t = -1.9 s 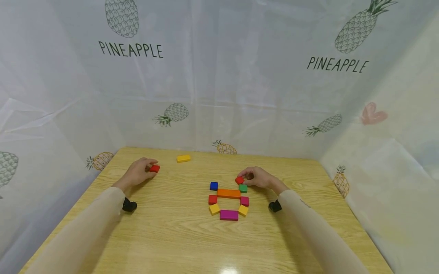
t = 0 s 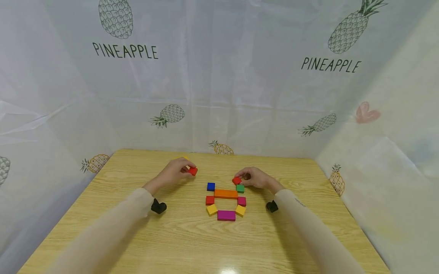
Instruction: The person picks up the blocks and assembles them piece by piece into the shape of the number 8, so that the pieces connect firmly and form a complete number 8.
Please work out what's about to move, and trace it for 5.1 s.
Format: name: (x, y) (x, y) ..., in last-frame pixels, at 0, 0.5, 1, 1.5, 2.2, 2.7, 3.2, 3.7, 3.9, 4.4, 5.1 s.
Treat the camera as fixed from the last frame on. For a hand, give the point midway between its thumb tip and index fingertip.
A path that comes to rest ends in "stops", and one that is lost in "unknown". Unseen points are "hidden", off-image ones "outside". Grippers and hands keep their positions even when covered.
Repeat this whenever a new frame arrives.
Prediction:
small red block: (193, 171) (205, 175) (211, 176) (213, 178) stops
left hand: (193, 174) (206, 177) (212, 178) (214, 180) stops

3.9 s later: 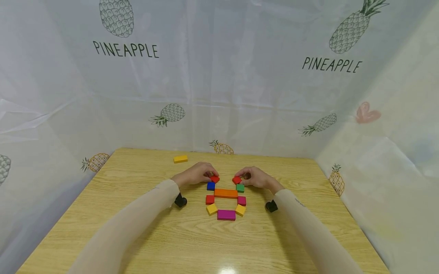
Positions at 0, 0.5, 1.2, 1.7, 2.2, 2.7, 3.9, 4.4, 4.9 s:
long yellow block: (180, 159) (180, 159) (180, 159) (180, 159) (180, 159) (180, 159) (182, 159) (185, 160) (191, 161)
left hand: (215, 181) (216, 181) (215, 181) (212, 177) (196, 164) (186, 160) (183, 160) (186, 161) (193, 162)

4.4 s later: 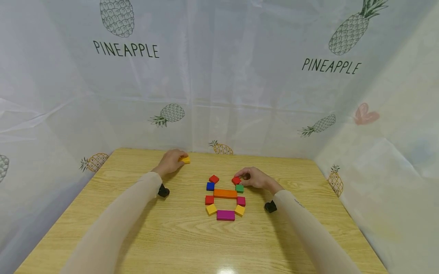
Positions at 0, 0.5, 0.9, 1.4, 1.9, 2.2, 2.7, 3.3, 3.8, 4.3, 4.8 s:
long yellow block: (185, 160) (191, 161) (200, 163) (214, 165) (224, 170) (226, 173) (227, 176) stops
left hand: (185, 161) (192, 162) (202, 163) (217, 167) (227, 172) (228, 175) (229, 178) stops

